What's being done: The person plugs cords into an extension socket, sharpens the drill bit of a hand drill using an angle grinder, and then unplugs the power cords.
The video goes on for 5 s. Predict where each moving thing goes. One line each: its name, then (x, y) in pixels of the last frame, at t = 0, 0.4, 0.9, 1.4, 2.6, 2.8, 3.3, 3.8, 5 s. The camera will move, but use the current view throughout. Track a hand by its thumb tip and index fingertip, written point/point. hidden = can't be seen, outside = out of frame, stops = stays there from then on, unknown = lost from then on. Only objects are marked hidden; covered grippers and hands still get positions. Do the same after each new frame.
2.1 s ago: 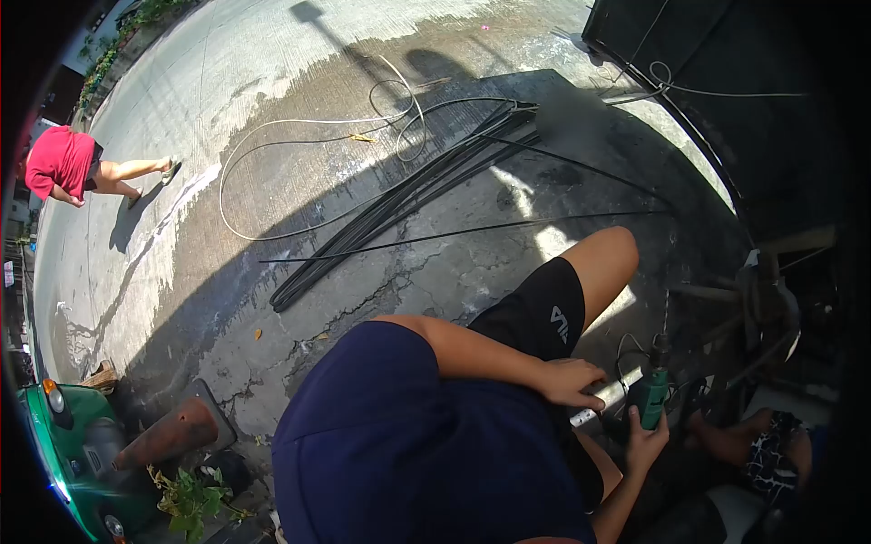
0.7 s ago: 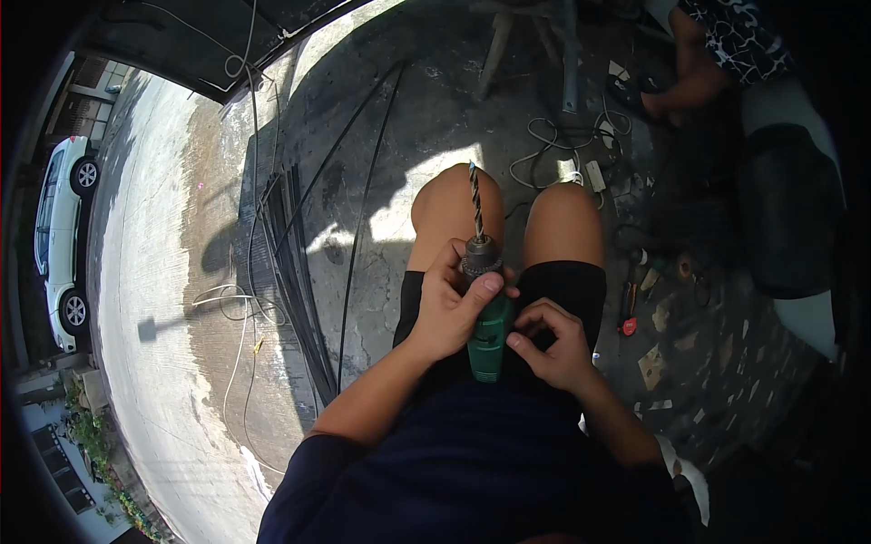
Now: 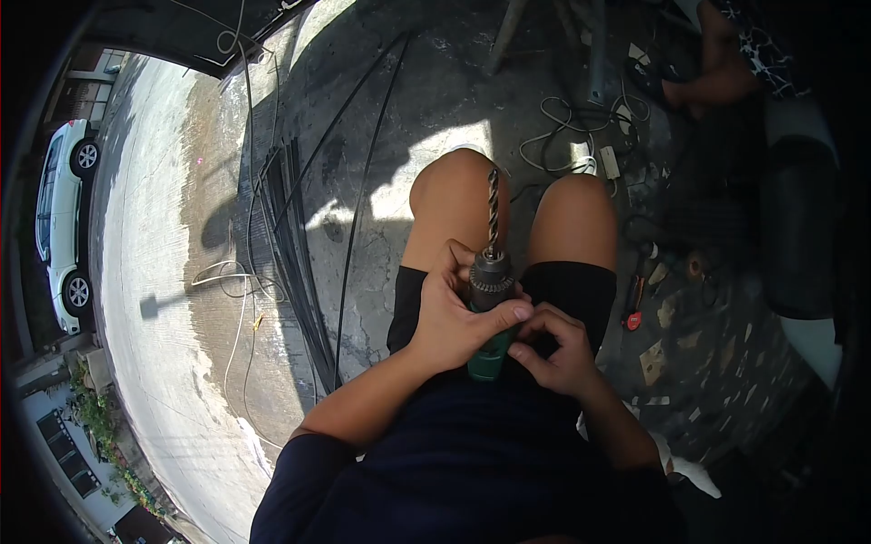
green hand drill: (491, 309) (502, 307) (507, 307) (519, 302) (546, 260) (538, 260) (528, 246) (519, 240) (510, 241)
white extension socket strip: (610, 163) (610, 163) (610, 163) (610, 163) (610, 163) (610, 163) (593, 163) (597, 161) (579, 163)
black power cord with plug: hidden hidden hidden hidden (634, 267) (624, 200) (607, 173) stops
left hand: (522, 302)/(489, 269) (519, 296)/(506, 269) (521, 297)/(514, 267) (543, 303)/(516, 271) (543, 230)/(522, 223) (536, 231)/(514, 222) (529, 227)/(498, 217) (522, 224)/(490, 215) (512, 225)/(482, 217)
right hand: (512, 348)/(526, 337) (516, 346)/(528, 336) (518, 347)/(531, 337) (533, 346)/(545, 338) (640, 259)/(635, 262) (618, 191)/(617, 193) (590, 169)/(596, 172) (597, 164)/(600, 165) (576, 165)/(577, 166)

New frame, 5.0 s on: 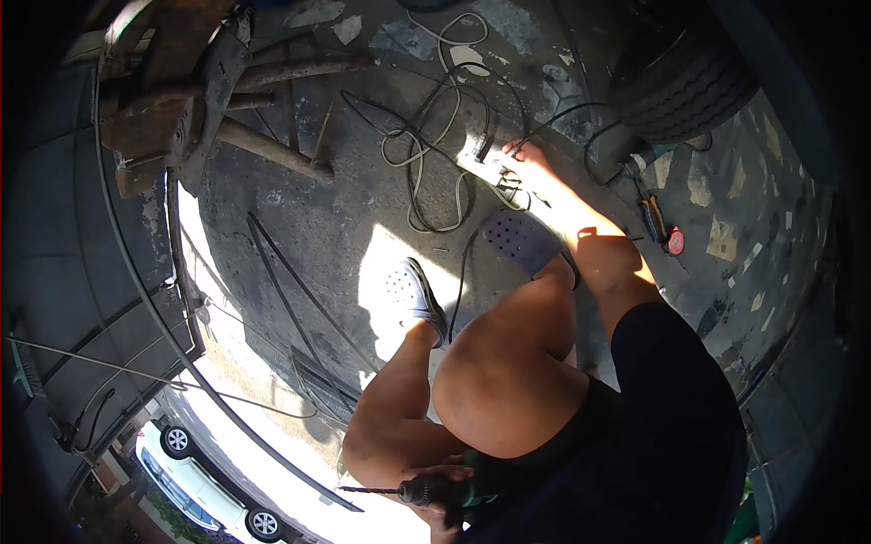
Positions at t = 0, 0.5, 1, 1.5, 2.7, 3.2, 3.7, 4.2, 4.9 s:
green hand drill: (455, 491) (455, 490) (452, 492) (454, 490) (460, 485) (453, 490) (437, 496) (452, 501) (468, 497)
white extension socket strip: (483, 166) (460, 184) (454, 181) (454, 184) (496, 145) stops
black power cord with plug: (513, 152) (486, 181) (478, 189) (475, 177) (513, 151) stops
left hand: (436, 510)/(426, 470) (436, 511)/(427, 469) (434, 512)/(425, 470) (437, 511)/(424, 470) (444, 504)/(431, 464) (437, 511)/(427, 470) (416, 517)/(415, 478) (438, 520)/(433, 474) (456, 516)/(446, 472)
right hand: (483, 175)/(485, 169) (474, 183)/(472, 179) (464, 175)/(459, 178) (462, 179)/(459, 177) (506, 159)/(510, 147) (469, 229)/(478, 223) (448, 249)/(450, 245) (582, 219)/(578, 215) (630, 146)/(647, 155)

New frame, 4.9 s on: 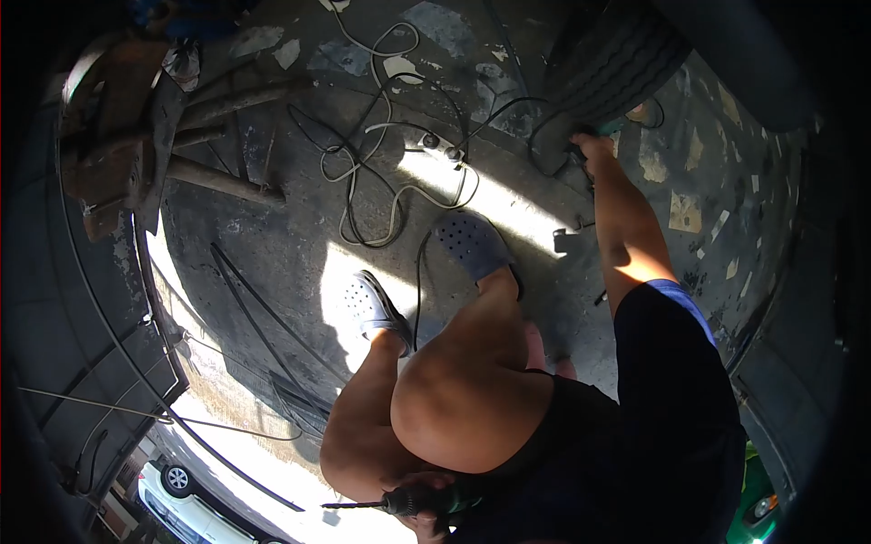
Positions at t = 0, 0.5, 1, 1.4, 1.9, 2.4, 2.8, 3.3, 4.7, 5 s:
green hand drill: (433, 499) (473, 507) (509, 465) (545, 480) (472, 525) (392, 510) (379, 509) (350, 501) (371, 487) (364, 488)
angle grinder: (608, 128) (669, 226) hidden outside outside (392, 512) (362, 478) (342, 490) (407, 524) (404, 514)
left hand: (421, 519)/(410, 476) (439, 529)/(440, 480) (486, 469)/(475, 464) (556, 498)/(559, 460) (452, 533)/(461, 507) (344, 507)/(349, 487) (339, 506)/(354, 484) (323, 501)/(313, 475) (316, 481)/(329, 467) (309, 481)/(320, 468)
right hand: (574, 132)/(593, 139) (633, 252)/(639, 240) unknown

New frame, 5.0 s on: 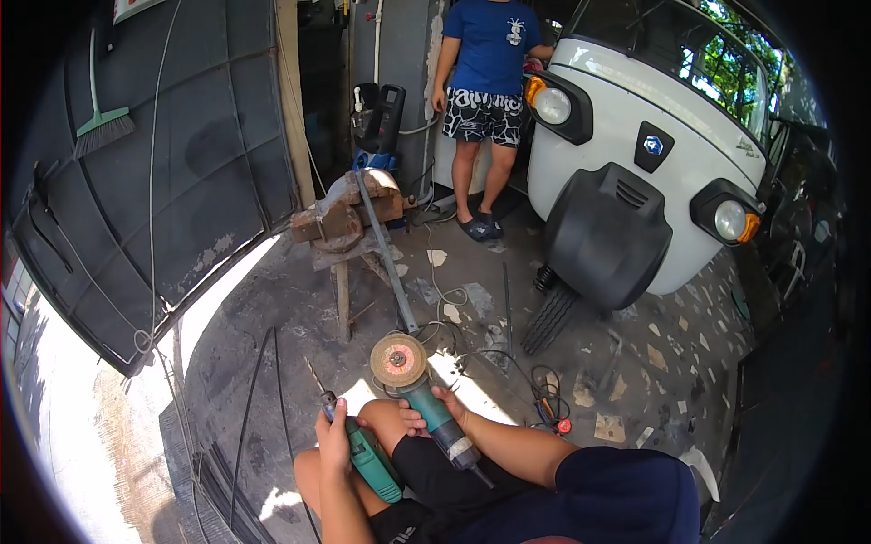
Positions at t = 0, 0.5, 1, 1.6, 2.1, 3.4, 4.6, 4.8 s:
green hand drill: (359, 446) (361, 452) (364, 454) (363, 452) (355, 456) (362, 456) (354, 464) (354, 464)
left hand: (341, 401)/(344, 410) (333, 402)/(341, 411) (335, 405)/(344, 412) (329, 407)/(343, 408) (333, 406)/(342, 414) (314, 405)/(285, 398) unknown

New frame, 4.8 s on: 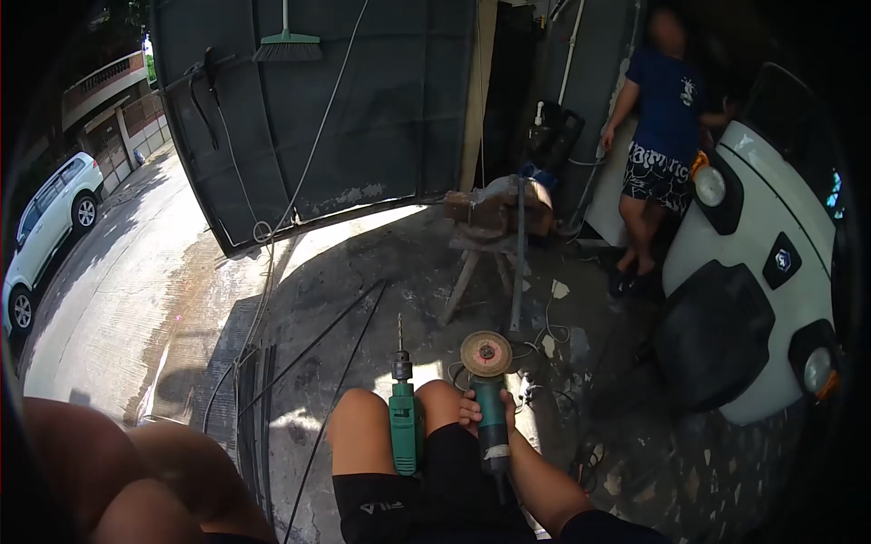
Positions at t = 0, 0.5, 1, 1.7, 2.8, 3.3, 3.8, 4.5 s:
angle grinder: (489, 400) (489, 397) (482, 365) (488, 395) (486, 402) (484, 403) (475, 371) (474, 404)
left hand: (148, 498)/(49, 392) (170, 506)/(69, 421) unknown
right hand: (508, 391)/(474, 396) (504, 391)/(471, 398) (505, 381)/(473, 387) (511, 388)/(478, 394) (503, 392)/(471, 398) (498, 391)/(467, 398) (493, 393)/(465, 399) (501, 382)/(456, 398)

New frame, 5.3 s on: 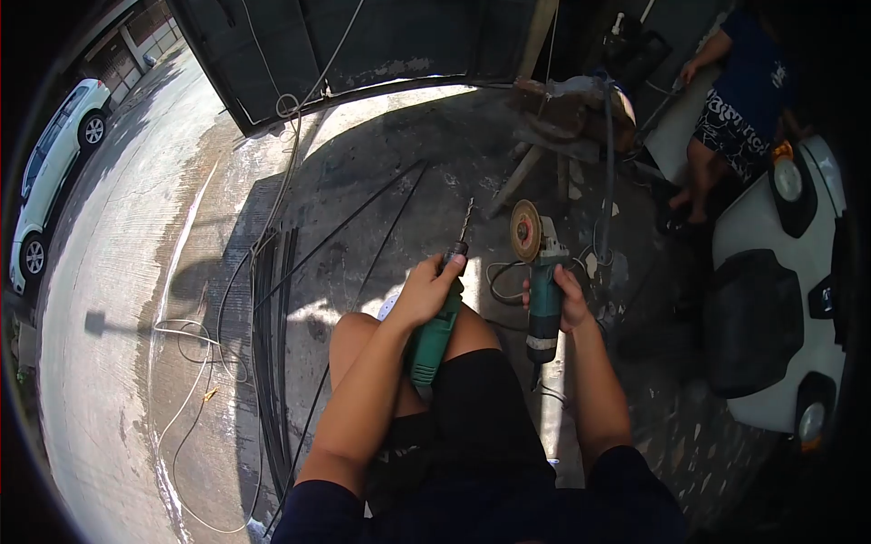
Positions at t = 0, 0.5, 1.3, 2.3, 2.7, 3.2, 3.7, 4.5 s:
green hand drill: (438, 321) (452, 315) (459, 318) stops
angle grinder: (544, 283) (545, 273) (542, 264) (536, 262) stops
left hand: (461, 259)/(450, 270) (487, 267)/(464, 266) (495, 266)/(469, 267) stops
right hand: (563, 262)/(531, 272) (554, 261)/(538, 270) (534, 279)/(532, 259) (526, 281)/(526, 259) stops

